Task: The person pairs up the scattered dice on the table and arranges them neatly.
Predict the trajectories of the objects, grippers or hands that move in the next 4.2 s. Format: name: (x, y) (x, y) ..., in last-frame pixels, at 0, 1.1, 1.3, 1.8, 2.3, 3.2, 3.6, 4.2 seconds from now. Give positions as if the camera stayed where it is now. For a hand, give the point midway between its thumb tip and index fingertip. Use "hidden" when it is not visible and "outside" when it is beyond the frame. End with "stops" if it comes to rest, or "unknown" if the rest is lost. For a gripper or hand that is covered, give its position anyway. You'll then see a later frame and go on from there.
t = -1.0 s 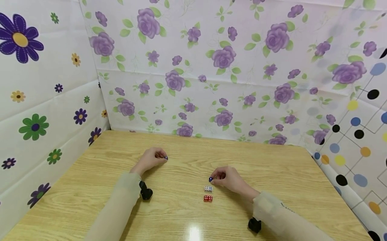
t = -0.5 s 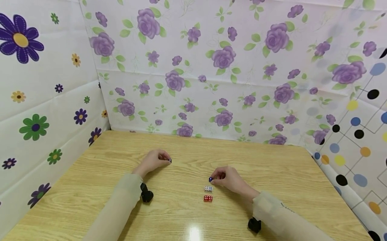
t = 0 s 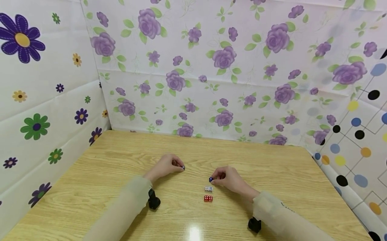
small blue die: (184, 167) (203, 178) (204, 178) (207, 179) stops
left hand: (182, 167) (201, 177) (202, 178) (204, 179) stops

